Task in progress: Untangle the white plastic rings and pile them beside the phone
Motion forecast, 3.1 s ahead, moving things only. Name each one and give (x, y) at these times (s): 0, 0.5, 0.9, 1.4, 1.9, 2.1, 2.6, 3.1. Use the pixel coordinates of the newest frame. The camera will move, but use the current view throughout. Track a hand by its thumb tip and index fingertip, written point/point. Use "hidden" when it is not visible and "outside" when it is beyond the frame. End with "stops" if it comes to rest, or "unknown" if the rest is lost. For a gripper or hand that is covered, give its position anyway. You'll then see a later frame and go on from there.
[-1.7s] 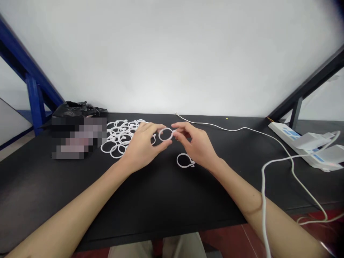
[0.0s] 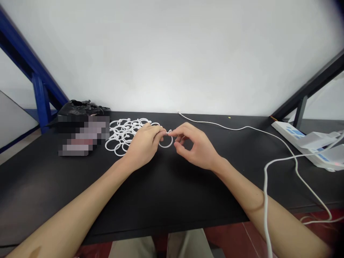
white plastic ring: (166, 140) (168, 139) (167, 138) (170, 141) (167, 139) (166, 138) (143, 126) hidden
left hand: (163, 131)/(165, 140) (173, 140)/(172, 132) (173, 141)/(171, 134) (167, 136)/(171, 136) (174, 142)/(171, 135) (174, 141)/(172, 135) (148, 129)/(146, 118) (149, 124)/(144, 115)
right hand: (177, 144)/(168, 136) (177, 136)/(175, 134) (176, 135)/(172, 133) (177, 135)/(172, 134) (175, 135)/(173, 135) (176, 135)/(172, 134) (172, 143)/(169, 141) (170, 146)/(167, 146)

